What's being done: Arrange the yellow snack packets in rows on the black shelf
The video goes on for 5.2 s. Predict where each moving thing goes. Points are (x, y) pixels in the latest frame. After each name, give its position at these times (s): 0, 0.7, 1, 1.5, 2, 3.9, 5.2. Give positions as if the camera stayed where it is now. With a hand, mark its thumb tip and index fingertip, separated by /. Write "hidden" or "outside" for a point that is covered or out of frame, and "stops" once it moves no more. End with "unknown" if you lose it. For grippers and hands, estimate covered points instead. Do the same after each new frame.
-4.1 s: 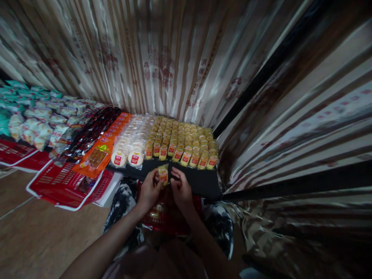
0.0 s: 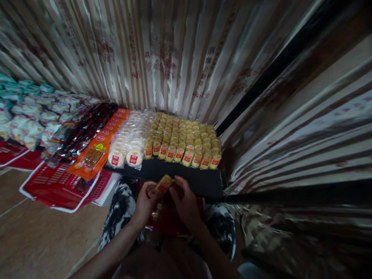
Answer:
yellow snack packet with red label: (164, 185) (153, 155) (153, 154) stops
yellow snack packet with red label: hidden hidden hidden hidden hidden (165, 204) (171, 195)
left hand: (163, 191)/(156, 188) (151, 162)/(150, 159) (152, 162)/(151, 156) (154, 160)/(152, 150) (154, 163)/(157, 154) (162, 200)/(161, 200) (165, 193)/(166, 194)
right hand: (172, 188)/(174, 177) (158, 158)/(157, 155) (159, 161)/(156, 154) (161, 162)/(159, 153) (160, 162)/(157, 152) (171, 206)/(168, 200) (178, 191)/(175, 191)

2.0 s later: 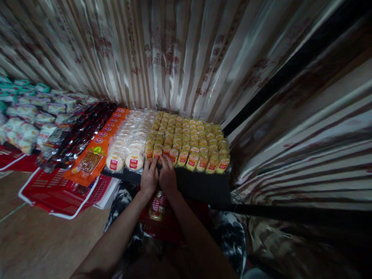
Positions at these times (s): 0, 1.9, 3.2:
yellow snack packet with red label: hidden (168, 212) (173, 205)
left hand: (155, 167)/(158, 157) (164, 208)/(162, 207) (166, 203)/(167, 204)
right hand: (161, 167)/(158, 156) (173, 215)/(170, 207) (181, 201)/(178, 200)

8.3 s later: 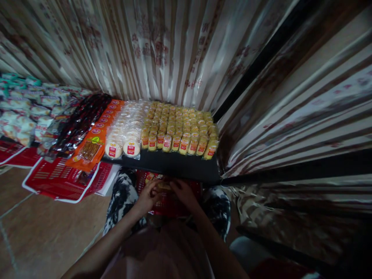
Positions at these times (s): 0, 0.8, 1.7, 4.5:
yellow snack packet with red label: (163, 186) (166, 178) (200, 154) (202, 155)
left hand: (163, 192)/(163, 183) (165, 171)/(162, 180) (201, 153)/(203, 146) (161, 186)/(160, 184)
right hand: (172, 182)/(170, 183) (173, 178)/(174, 168) (206, 161)/(211, 154) unknown

